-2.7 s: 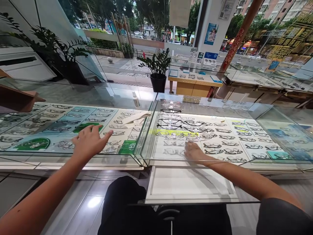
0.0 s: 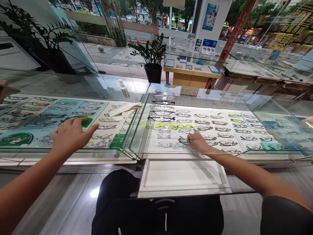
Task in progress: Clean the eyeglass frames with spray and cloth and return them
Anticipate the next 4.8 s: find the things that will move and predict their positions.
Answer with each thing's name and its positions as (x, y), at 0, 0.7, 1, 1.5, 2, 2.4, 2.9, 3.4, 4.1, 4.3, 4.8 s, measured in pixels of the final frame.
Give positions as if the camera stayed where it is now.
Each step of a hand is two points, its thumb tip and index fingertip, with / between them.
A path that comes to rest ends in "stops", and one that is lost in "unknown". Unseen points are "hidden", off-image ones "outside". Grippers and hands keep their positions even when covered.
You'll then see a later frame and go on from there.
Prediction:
thin metal-rimmed eyeglasses: (187, 131) (187, 131) (187, 131) (187, 131) (187, 131) (187, 131) (186, 131) (186, 186) (186, 147) stops
right hand: (190, 142)/(189, 142) (186, 137)/(184, 134) (187, 138)/(184, 134) (187, 139)/(185, 135) (185, 146)/(185, 143) (189, 160)/(194, 163) (193, 136)/(193, 137) (193, 200)/(190, 186) (186, 158)/(185, 151) (187, 154)/(186, 145) (186, 159)/(186, 151)

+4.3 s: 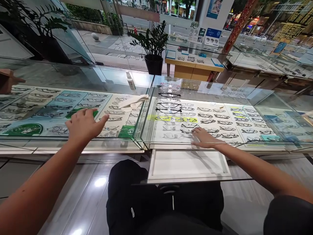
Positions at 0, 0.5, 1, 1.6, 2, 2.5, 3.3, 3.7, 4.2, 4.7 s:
black-framed eyeglasses: (168, 110) (168, 110) (168, 110) (168, 110) (167, 114) (165, 131) (166, 135) (163, 135) (164, 134) (164, 132)
right hand: (191, 144)/(190, 137) (191, 149)/(190, 142) (189, 169)/(187, 163) (169, 116)/(172, 114) (169, 119)/(170, 118) (174, 135)/(175, 136) (169, 140)/(168, 140) (165, 139)/(165, 140) (164, 136)/(164, 136) (162, 152)/(165, 151)

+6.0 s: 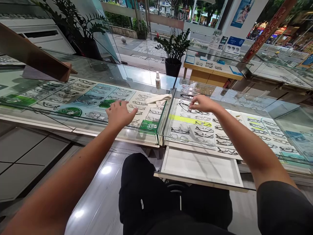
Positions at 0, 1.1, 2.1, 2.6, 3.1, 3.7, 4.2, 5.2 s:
thin dark-rimmed eyeglasses: (188, 106) (180, 121) (180, 123) stops
thick black oval eyeglasses: (189, 97) (189, 97) (189, 97) (189, 97) (189, 97) (189, 97) (188, 95) (193, 166)
right hand: (190, 109)/(191, 111) (183, 121)/(182, 123) (181, 121)/(182, 124) (181, 118)/(182, 122) (180, 120)/(181, 122) (180, 145)/(196, 150) (190, 97)/(191, 95) (203, 167)/(201, 164)

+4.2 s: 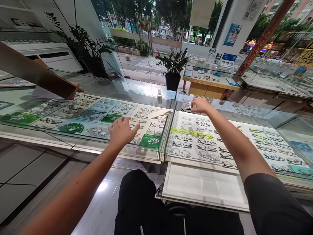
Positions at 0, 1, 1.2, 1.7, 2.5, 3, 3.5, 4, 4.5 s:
thick black oval eyeglasses: (189, 109) (198, 186) (195, 176) (183, 132) (181, 124) stops
right hand: (191, 110)/(192, 109) (210, 189)/(208, 185) (203, 178)/(203, 177) (189, 134)/(188, 134) (184, 124)/(183, 124) (184, 124)/(184, 125) (185, 122)/(184, 123) (172, 144)/(176, 149) (184, 183)/(199, 183)

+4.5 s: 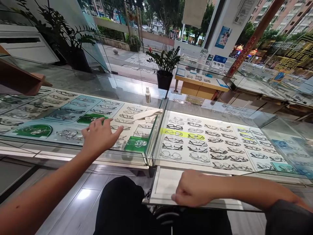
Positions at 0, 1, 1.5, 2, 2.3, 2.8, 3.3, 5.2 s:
clear thin-framed eyeglasses: (179, 101) (179, 101) (178, 204) (179, 141) (176, 125) (176, 114) (174, 119) (178, 127)
left hand: (122, 124)/(111, 119) (121, 126)/(112, 120) (123, 125)/(113, 119) (122, 125)/(112, 119) (121, 124)/(111, 119) (119, 124)/(110, 121) (119, 125)/(110, 121) (158, 206)/(173, 173)
right hand: (173, 194)/(190, 193) (183, 106)/(181, 105) (186, 198)/(182, 203) (176, 144)/(177, 138) (174, 129)/(175, 124) (179, 113)/(177, 115) (175, 116)/(177, 116) unknown

